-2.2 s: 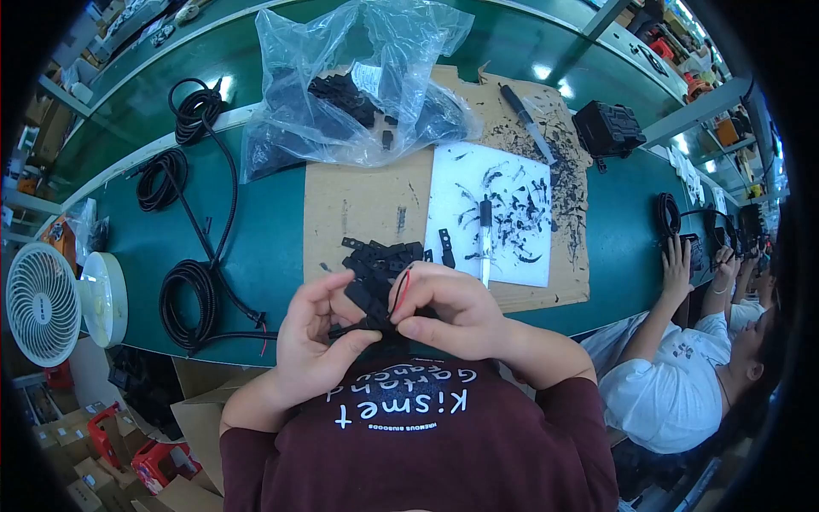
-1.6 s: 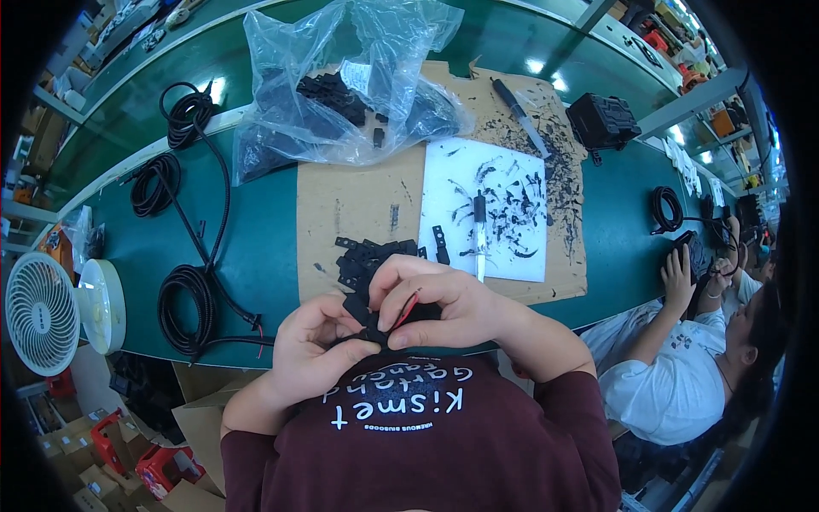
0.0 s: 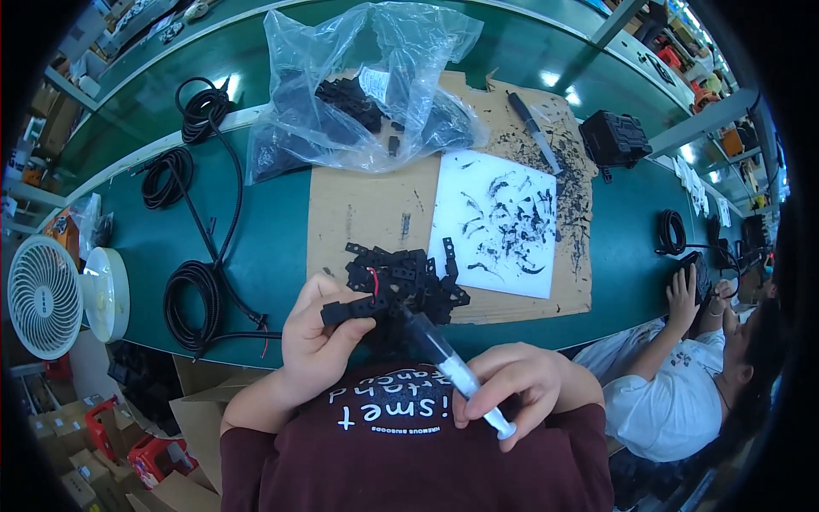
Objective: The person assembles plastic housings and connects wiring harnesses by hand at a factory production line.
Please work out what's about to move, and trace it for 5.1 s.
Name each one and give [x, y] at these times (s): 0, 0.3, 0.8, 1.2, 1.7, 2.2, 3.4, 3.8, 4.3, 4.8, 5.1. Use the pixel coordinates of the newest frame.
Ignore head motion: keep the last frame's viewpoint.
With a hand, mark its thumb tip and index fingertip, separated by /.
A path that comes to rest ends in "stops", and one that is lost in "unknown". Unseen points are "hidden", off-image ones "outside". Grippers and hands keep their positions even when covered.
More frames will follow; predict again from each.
coiled black cable with red and black leads: [195, 305] [192, 305] [193, 304] [193, 303] [193, 304] [193, 305] [196, 316] [194, 322] [442, 294] [624, 280] [601, 275]
syringe of black glue: [454, 369] [435, 380] [433, 378] [434, 379] [439, 380] [441, 383] [494, 255] stops
black plastic bracket: [354, 310] [351, 321] [348, 318] [354, 305] [365, 327] [362, 331] [379, 317] [396, 250] [757, 197] [662, 94] [652, 97]
left hand: [369, 322]/[369, 300] [374, 327]/[370, 301] [371, 330]/[367, 308] [365, 331]/[349, 317] [362, 327]/[356, 313] [351, 327]/[360, 321] [362, 314]/[373, 301] [185, 297]/[180, 263] [381, 293]/[370, 246] [584, 358]/[578, 335] [431, 342]/[436, 326]
right hand: [509, 440]/[469, 406] [496, 451]/[449, 422] [492, 451]/[443, 419] [498, 451]/[447, 420] [509, 452]/[453, 419] [513, 452]/[455, 418] [357, 345]/[352, 310] [356, 270]/[323, 260] [712, 162]/[690, 139] [650, 116]/[650, 115] [628, 129]/[627, 130]

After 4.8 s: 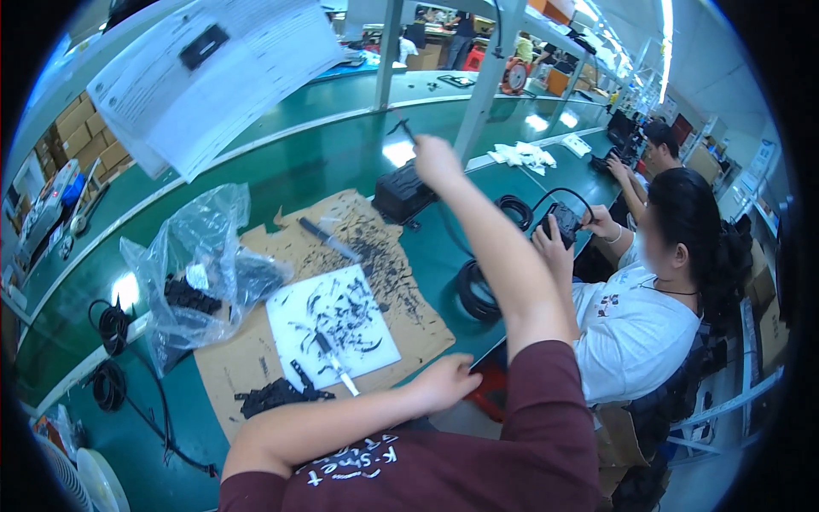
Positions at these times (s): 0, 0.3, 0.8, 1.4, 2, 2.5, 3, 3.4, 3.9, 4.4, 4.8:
coiled black cable with red and black leads: [479, 291] [470, 297] [450, 301] stops
coiled black cable with red and black leads: [109, 385] [109, 385] [107, 391] [111, 429] [141, 456] [144, 451] [141, 449] stops
black plastic bracket: [399, 127] [382, 142] [344, 178] [344, 178] [344, 178] [344, 178] hidden hidden hidden hidden hidden
black plastic bracket: hidden hidden hidden hidden hidden hidden [285, 415] [279, 398] [283, 402] [279, 408] [280, 410]
left hand: [476, 377]/[465, 362] [315, 439]/[315, 426] [126, 412]/[124, 390] [151, 455]/[146, 446] [271, 432]/[268, 402] [249, 420]/[247, 409] [279, 423]/[282, 416] [253, 423]/[254, 409] [265, 442]/[260, 431] [269, 437]/[262, 425] [270, 435]/[260, 421]
right hand: [413, 148]/[416, 146] [414, 169]/[416, 170] [284, 299]/[275, 295] [260, 467]/[250, 464] [289, 406]/[260, 402] [306, 407]/[312, 400] [282, 399]/[281, 402] [281, 390]/[278, 390] [294, 408]/[276, 396] [292, 415]/[278, 404] [293, 414]/[282, 409]

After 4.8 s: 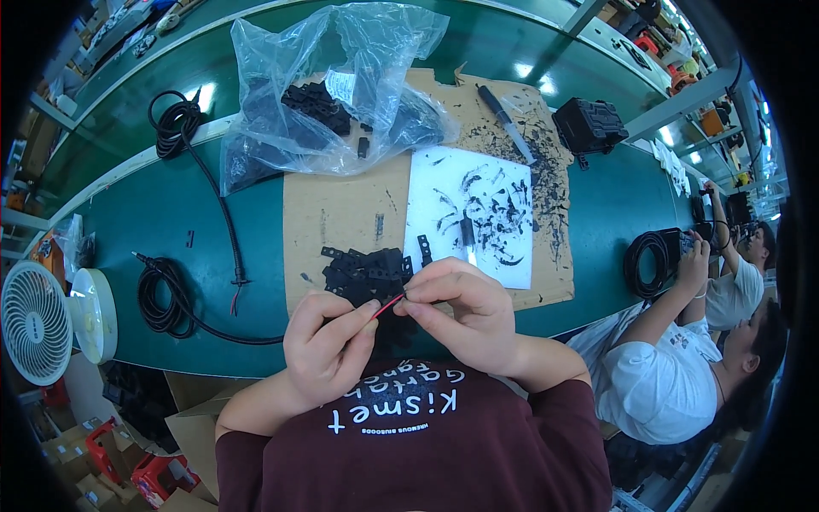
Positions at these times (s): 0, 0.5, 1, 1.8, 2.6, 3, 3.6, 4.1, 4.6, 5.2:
coiled black cable with red and black leads: [165, 297] [164, 297] [161, 298] [162, 301] [163, 302] [163, 302] [163, 301] [170, 297] [169, 301] [183, 296]
black plastic bracket: [403, 297] [357, 310] [356, 312] [337, 320] [349, 340] [354, 340] [374, 343] [366, 322] [357, 331] [331, 295]
left hand: [369, 322]/[374, 304] [363, 323]/[361, 279] [344, 317]/[373, 311] [355, 340]/[356, 310] [360, 345]/[360, 319] [362, 353]/[362, 324] [364, 351]/[370, 326] [360, 344]/[363, 339] [370, 344]/[375, 331] [343, 313]/[351, 310]
right hand: [416, 307]/[412, 298] [392, 310]/[388, 301] [398, 310]/[395, 304] [396, 324]/[374, 329] [381, 349]/[385, 329] [382, 354]/[380, 329] [387, 351]/[391, 338] [384, 357]/[388, 343] [388, 345]/[387, 334] [429, 329]/[422, 306]

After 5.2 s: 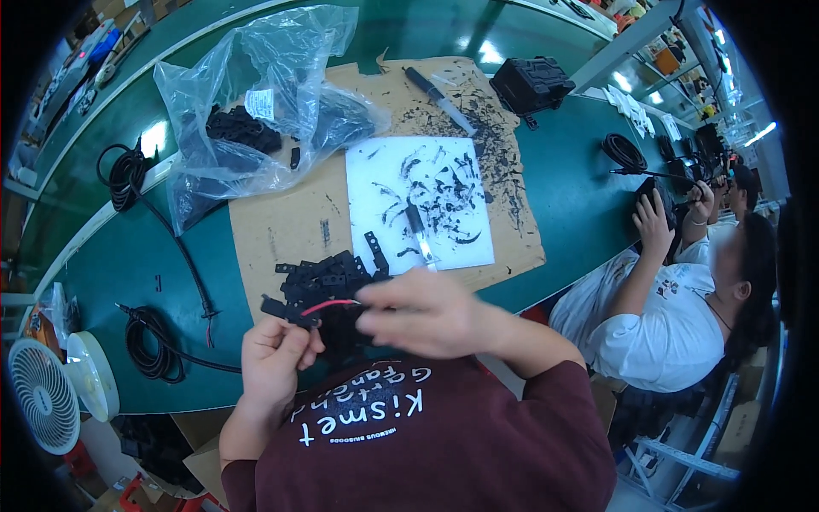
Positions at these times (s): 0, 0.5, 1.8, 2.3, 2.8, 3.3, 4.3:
coiled black cable with red and black leads: [154, 343] [152, 345] [136, 350] stops
syringe of black glue: [421, 238] [423, 247] [386, 373] [389, 370] [389, 377] [395, 391] [394, 394]
black plastic bracket: [288, 312] [315, 282] [304, 335] [297, 321] [315, 331] [318, 353] [318, 363]
left hand: [303, 328]/[310, 324] [322, 296]/[330, 301] [323, 335]/[309, 316] [311, 336]/[314, 319] [304, 339]/[308, 332] [292, 340]/[309, 348] [288, 344]/[304, 361]
right hand: [387, 328]/[371, 308] [439, 301]/[417, 262] [472, 429]/[409, 406] [484, 426]/[416, 401] [489, 429]/[418, 406] [493, 434]/[421, 416] [502, 434]/[422, 416]

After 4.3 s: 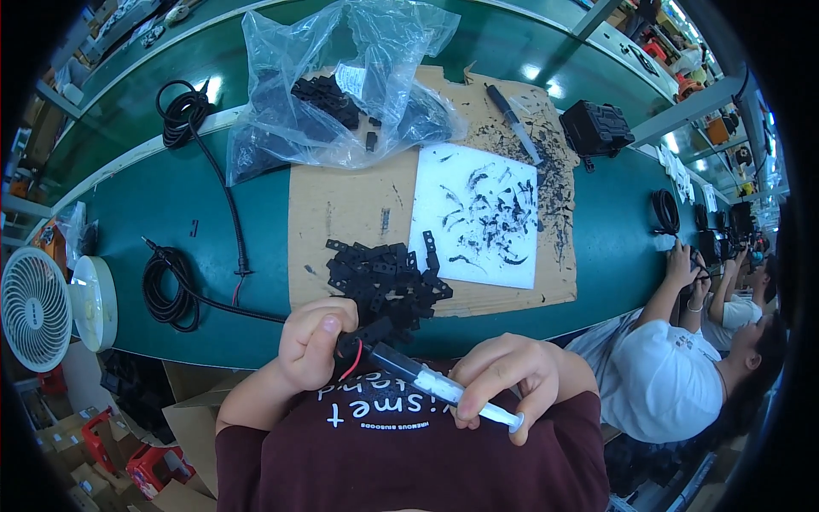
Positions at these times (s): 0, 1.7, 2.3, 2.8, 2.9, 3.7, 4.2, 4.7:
coiled black cable with red and black leads: [170, 288] [139, 310] [134, 308] [42, 362] [134, 480] [636, 239] [642, 249] [649, 260]
syringe of black glue: [438, 385] [476, 250] stops
black plastic bracket: [358, 342] [375, 269] [396, 188] [698, 106] [681, 95] [625, 68] hidden hidden
left hand: [335, 316]/[342, 338] [363, 299]/[361, 286] [168, 271]/[170, 244] [193, 242]/[165, 220] [286, 220]/[257, 185] [534, 341]/[542, 316] [224, 314]/[226, 313] [232, 321]/[231, 320]
right hand: [522, 442]/[459, 411] [407, 298]/[392, 252] [352, 248]/[330, 243] [661, 116]/[638, 85] [727, 118]/[711, 88] [630, 85]/[631, 80] [603, 107]/[606, 104] [605, 183]/[604, 176]

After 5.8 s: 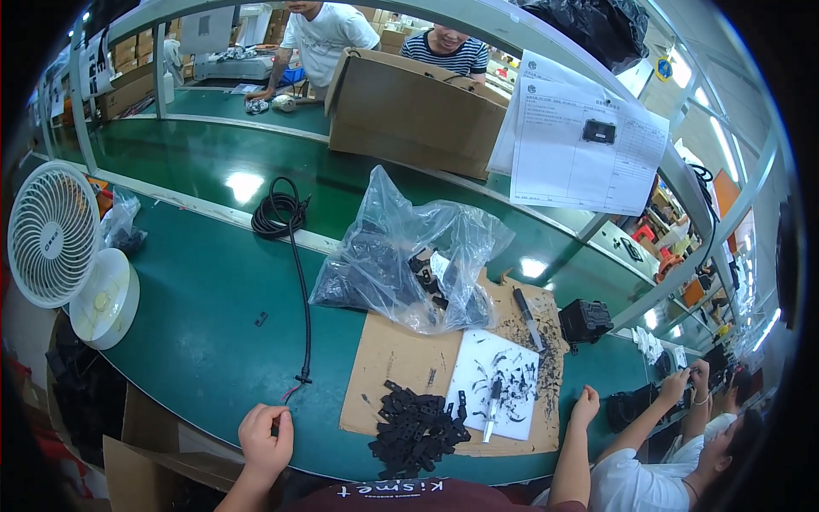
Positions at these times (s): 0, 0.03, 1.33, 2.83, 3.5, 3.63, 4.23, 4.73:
coiled black cable with red and black leads: [278, 212] [278, 212] [278, 212] [278, 212] [278, 212] [280, 209] [222, 272] [257, 329]
left hand: [284, 414]/[284, 414] [284, 414]/[284, 414] [297, 408]/[295, 407] [283, 417]/[283, 417] [277, 288]/[283, 272] [277, 248]/[286, 226] [206, 303]/[209, 275] [287, 408]/[283, 362]

